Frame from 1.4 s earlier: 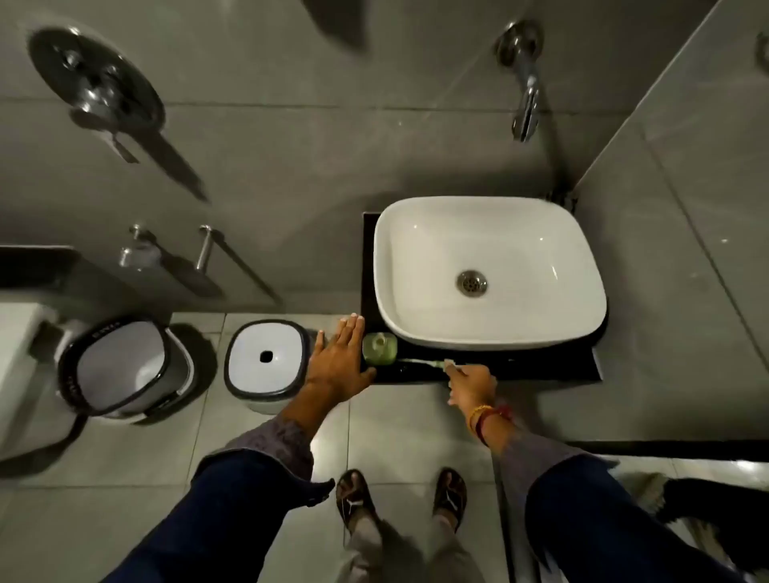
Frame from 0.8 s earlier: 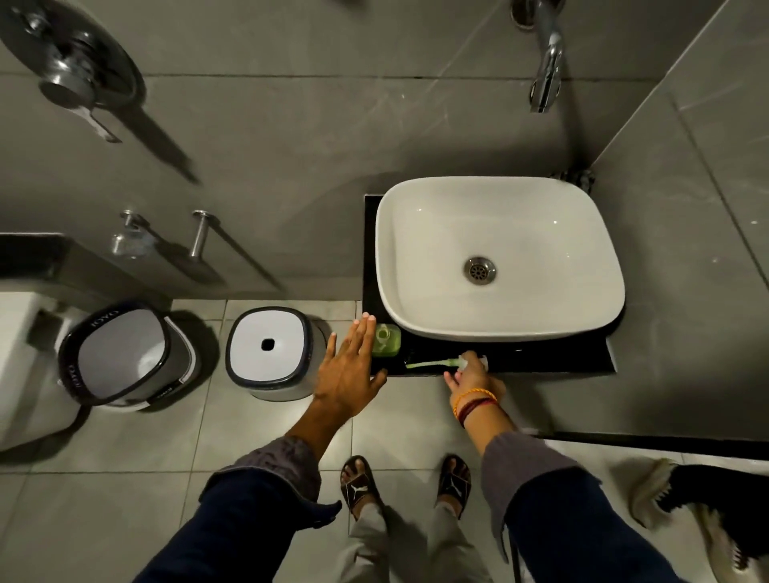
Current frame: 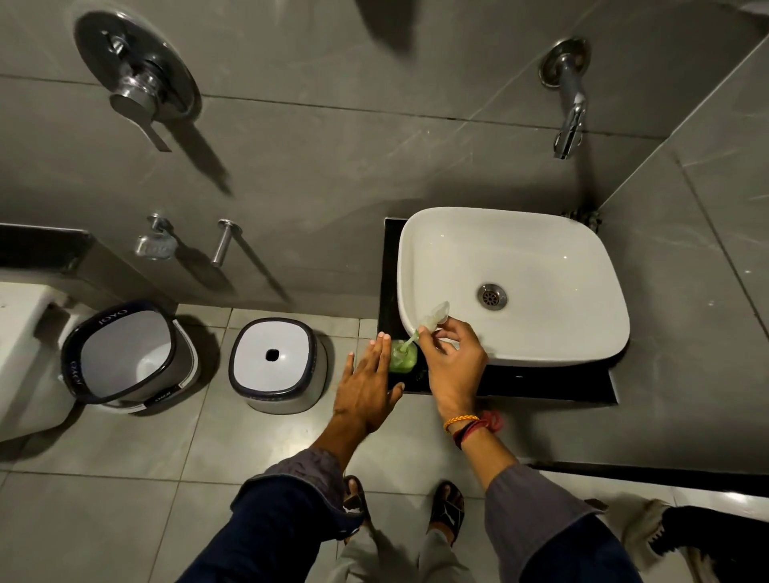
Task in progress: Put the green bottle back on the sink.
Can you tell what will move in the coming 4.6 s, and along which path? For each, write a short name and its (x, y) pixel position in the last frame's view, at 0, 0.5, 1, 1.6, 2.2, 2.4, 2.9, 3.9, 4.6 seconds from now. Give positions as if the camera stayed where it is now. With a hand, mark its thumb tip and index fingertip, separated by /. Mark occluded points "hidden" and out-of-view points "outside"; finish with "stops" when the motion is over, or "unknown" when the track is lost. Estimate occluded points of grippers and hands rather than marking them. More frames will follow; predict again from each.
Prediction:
white pump cap with tube: (430, 322) (406, 345) (403, 344) (403, 346) (402, 346) (400, 344) (402, 340) (405, 346) (404, 348)
right hand: (422, 331)/(436, 320) (395, 349)/(407, 342) (387, 347)/(409, 353) (391, 354)/(413, 352) (393, 351)/(407, 341) (390, 344)/(414, 339) (390, 341)/(414, 344) (389, 346)/(406, 352) (394, 365)/(417, 343)

